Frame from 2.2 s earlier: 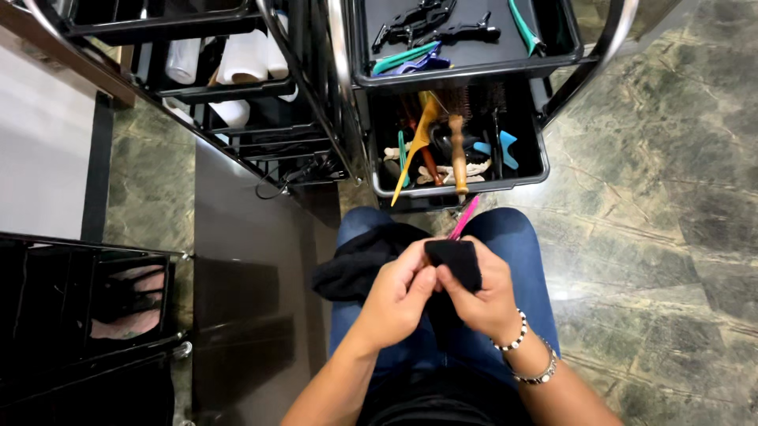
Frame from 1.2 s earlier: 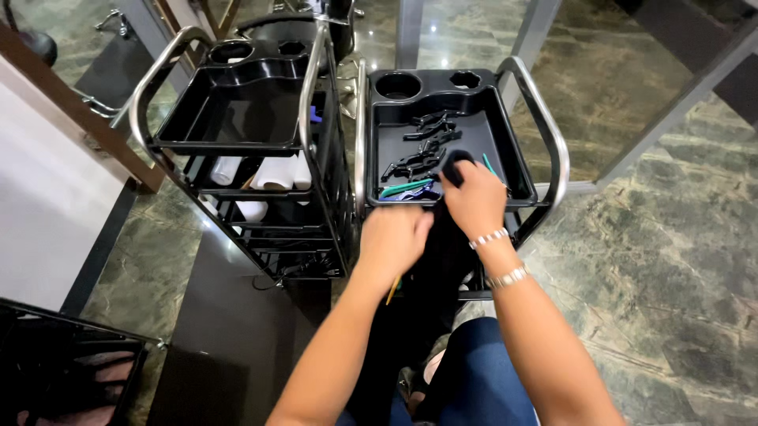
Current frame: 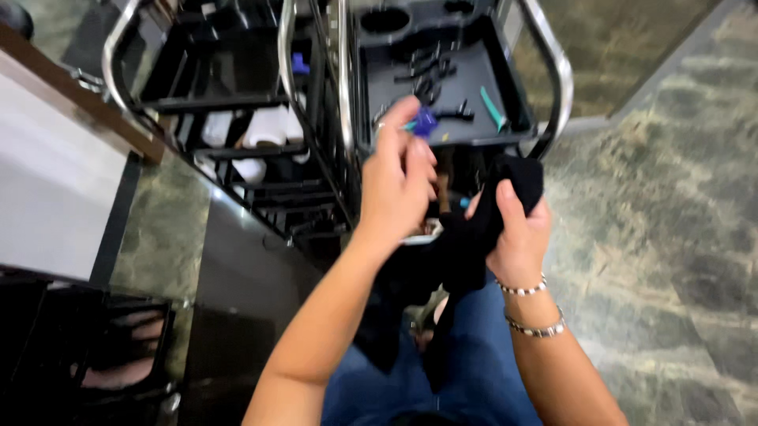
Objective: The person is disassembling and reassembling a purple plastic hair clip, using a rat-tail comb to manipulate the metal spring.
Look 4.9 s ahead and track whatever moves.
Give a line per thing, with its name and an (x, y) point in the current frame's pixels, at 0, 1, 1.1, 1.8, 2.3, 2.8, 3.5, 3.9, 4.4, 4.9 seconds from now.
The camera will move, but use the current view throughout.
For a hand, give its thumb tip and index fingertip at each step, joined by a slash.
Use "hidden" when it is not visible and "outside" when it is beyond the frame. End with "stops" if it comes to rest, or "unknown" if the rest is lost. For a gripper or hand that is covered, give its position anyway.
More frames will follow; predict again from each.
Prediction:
purple plastic hair clip: (423, 122) (430, 279) (431, 281) (431, 296) (421, 280) (421, 279) (431, 305) stops
black cloth: (456, 248) (375, 303) (376, 302) (376, 298) (374, 297) (373, 300) (427, 300) (426, 294) (402, 288) (396, 284)
left hand: (418, 147)/(414, 103) (413, 317)/(421, 262) (420, 318)/(414, 262) (432, 317)/(427, 286) (409, 295)/(429, 269) (410, 296)/(434, 277) (421, 309)/(437, 292) (422, 308)/(428, 292) (431, 319)/(430, 294) (429, 317)/(419, 313)
right hand: (504, 183)/(499, 186) (442, 327)/(445, 330) (447, 322)/(440, 312) (465, 295)/(461, 284) (426, 334)/(422, 328) (428, 333)/(451, 335) (457, 325)/(468, 316) (488, 310)/(492, 303) (455, 324)/(473, 315) (442, 330)/(455, 318)

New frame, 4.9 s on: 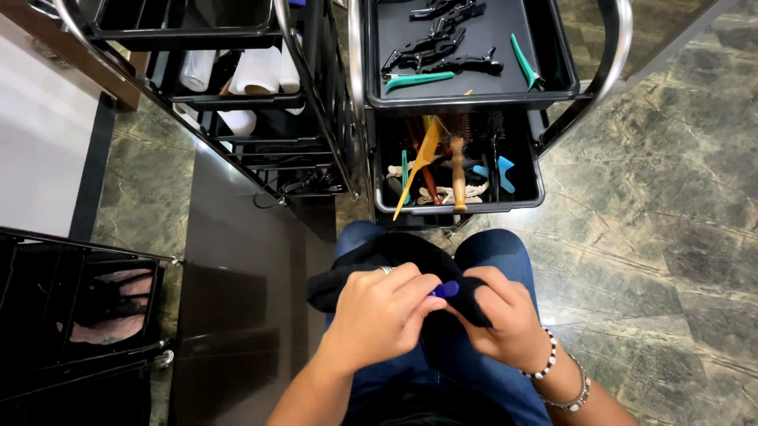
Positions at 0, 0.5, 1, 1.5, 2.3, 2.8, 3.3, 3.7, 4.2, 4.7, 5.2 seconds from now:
purple plastic hair clip: (444, 290) (446, 330) (450, 298) (458, 302) (451, 302) (456, 314) (456, 315) (451, 305) (456, 296) (451, 295) (453, 303)
black cloth: (403, 257) (397, 272) (400, 263) (409, 268) (413, 264) (405, 266) (403, 267) (404, 265) (427, 279) (422, 270) (412, 266)
left hand: (443, 298)/(431, 292) (433, 326)/(445, 344) (451, 307)/(434, 305) (461, 309)/(449, 297) (455, 304)/(452, 305) (454, 316)/(455, 313) (456, 321)/(448, 315) (448, 306)/(452, 310) (454, 302)/(449, 286) (449, 301)/(443, 286) (453, 311)/(443, 295)
right hand: (452, 308)/(467, 296) (456, 362)/(452, 342) (457, 315)/(477, 308) (484, 306)/(484, 315) (476, 329)/(486, 332) (467, 346)/(476, 325) (462, 336)/(470, 320) (455, 329)/(475, 318) (491, 288)/(480, 299) (496, 300)/(487, 308) (460, 323)/(482, 319)

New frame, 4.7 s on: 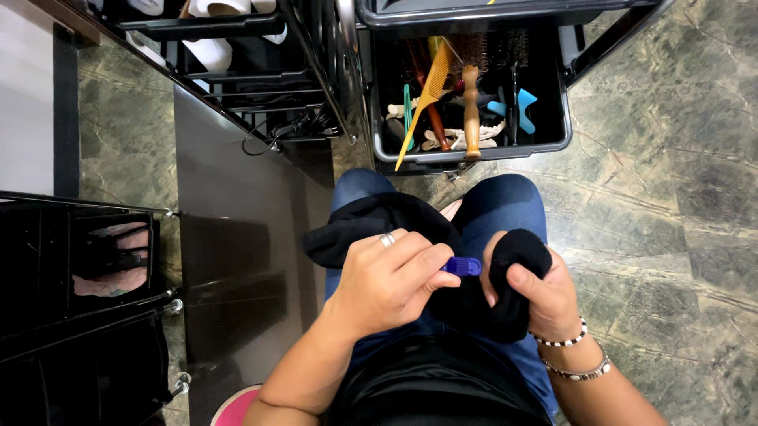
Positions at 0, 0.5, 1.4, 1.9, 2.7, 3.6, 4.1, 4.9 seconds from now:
purple plastic hair clip: (462, 266) (463, 274) (470, 281) (468, 283) (469, 277) (462, 270) (452, 260) (447, 272)
black cloth: (426, 231) (414, 227) (409, 225) (413, 228) (401, 220) (399, 226) (417, 233) (410, 232)
left hand: (460, 275)/(451, 255) (463, 284)/(452, 264) (467, 290)/(458, 269) (469, 290)/(460, 271) (466, 282)/(452, 275) (465, 284)/(448, 268) (444, 266)/(454, 261) (435, 278)/(436, 266)
right hand: (511, 266)/(499, 271) (468, 290)/(493, 285) (468, 305)/(511, 311) (486, 284)/(502, 286) (464, 293)/(480, 284) (467, 287)/(480, 277) (509, 246)/(491, 262) (473, 286)/(465, 275)

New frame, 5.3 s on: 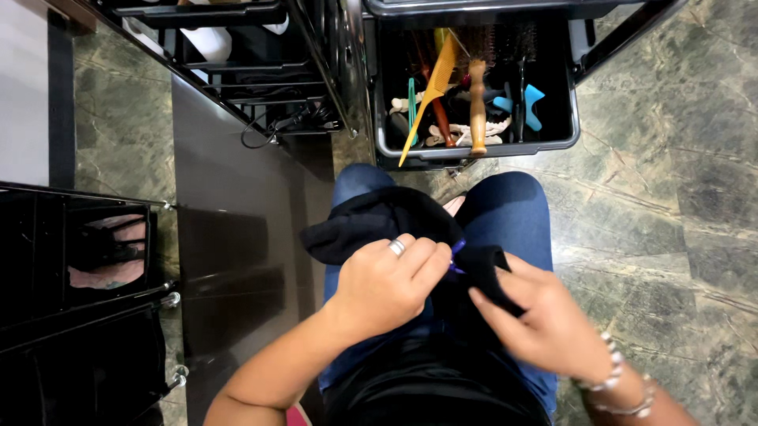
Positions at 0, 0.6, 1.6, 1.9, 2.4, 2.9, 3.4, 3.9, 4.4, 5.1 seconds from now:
purple plastic hair clip: (455, 258) (444, 280) (446, 269) (449, 278) (436, 262) (435, 275) (435, 277) (435, 269) (444, 303) (464, 254)
black cloth: (415, 227) (408, 227) (439, 231) (429, 229) (437, 232) (441, 233) (426, 237) (436, 248) (432, 262) (424, 227)
left hand: (427, 256)/(440, 253) (434, 283)/(443, 282) (443, 278)/(452, 274) (443, 287)/(459, 277) (429, 271)/(445, 257) (440, 294)/(445, 262) (440, 290)/(421, 289) (438, 288)/(423, 305) (442, 307)/(425, 314) (463, 271)/(445, 262)
right hand: (474, 295)/(459, 275) (512, 298)/(517, 294) (520, 276)/(523, 264) (517, 263)/(503, 255) (535, 224)/(522, 240) (519, 245)/(500, 220) (452, 287)/(467, 275) (450, 318)/(452, 284) (440, 332)/(444, 318) (459, 275)/(476, 275)

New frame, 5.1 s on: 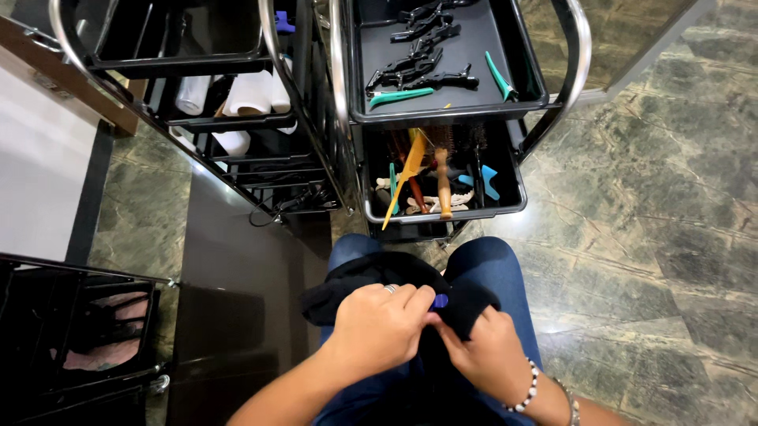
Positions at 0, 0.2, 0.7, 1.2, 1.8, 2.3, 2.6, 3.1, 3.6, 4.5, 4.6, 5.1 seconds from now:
purple plastic hair clip: (439, 302) (438, 320) (439, 321) (414, 304) (432, 312) (413, 329) (422, 321) (418, 312) (371, 283) (401, 142) (401, 145) (432, 254)
black cloth: (403, 277) (411, 282) (417, 281) (437, 293) (417, 280) (389, 284) (395, 281) (397, 276) (405, 270) stops
left hand: (437, 313)/(421, 306) (439, 335)/(423, 326) (446, 337)/(433, 326) (418, 311)/(404, 292) (433, 322)/(410, 306) (411, 349)/(407, 344) (418, 331)/(413, 323) (409, 310)/(405, 298) (374, 286)/(368, 277) (404, 144)/(403, 143) (402, 145)/(400, 143) (428, 266)/(430, 241)
right hand: (439, 324)/(454, 323) (442, 350)/(456, 343) (449, 356)/(455, 336) (490, 289)/(483, 273) (440, 330)/(463, 336) (417, 360)/(417, 347) (424, 349)/(429, 329) (431, 326)/(452, 332) (561, 315)/(599, 320) (411, 130)/(412, 119) (424, 138)/(422, 122) (471, 293)/(452, 270)

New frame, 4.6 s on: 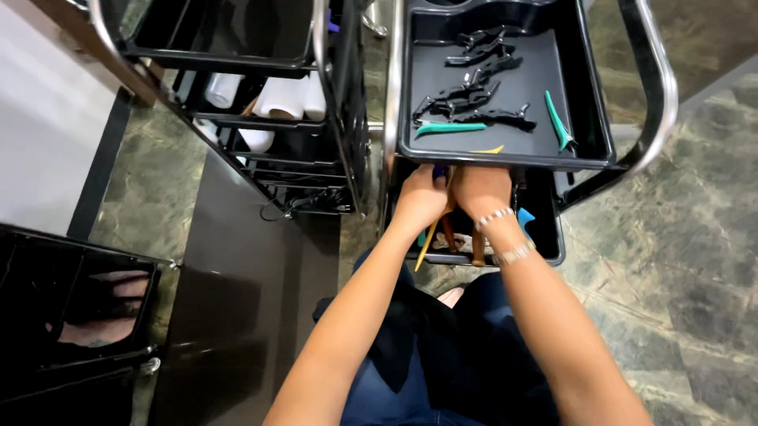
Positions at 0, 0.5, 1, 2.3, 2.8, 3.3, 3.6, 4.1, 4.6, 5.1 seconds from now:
purple plastic hair clip: (439, 173) (477, 324) (491, 388) (514, 390) (508, 376) (503, 379) (505, 372) (510, 398) (508, 405) (505, 391)
black rat-tail comb with metal tail: hidden (519, 269) outside outside (671, 424) outside outside (655, 343) outside outside
left hand: (441, 174)/(438, 170) (469, 336)/(477, 310) (479, 393)/(484, 366) (497, 398)/(507, 375) (489, 384)/(503, 366) (484, 382)/(494, 366) (490, 374)/(495, 366) (490, 405)/(499, 391) (494, 408)/(500, 397) (495, 403)/(496, 384)
right hand: (467, 172)/(467, 153) (510, 367)/(490, 335) (549, 418)/(549, 408) outside/(536, 407) (548, 378)/(547, 374) (529, 413)/(521, 396) (527, 373)/(521, 367) (540, 370)/(531, 376) (573, 425)/(574, 416) (527, 420)/(529, 413)

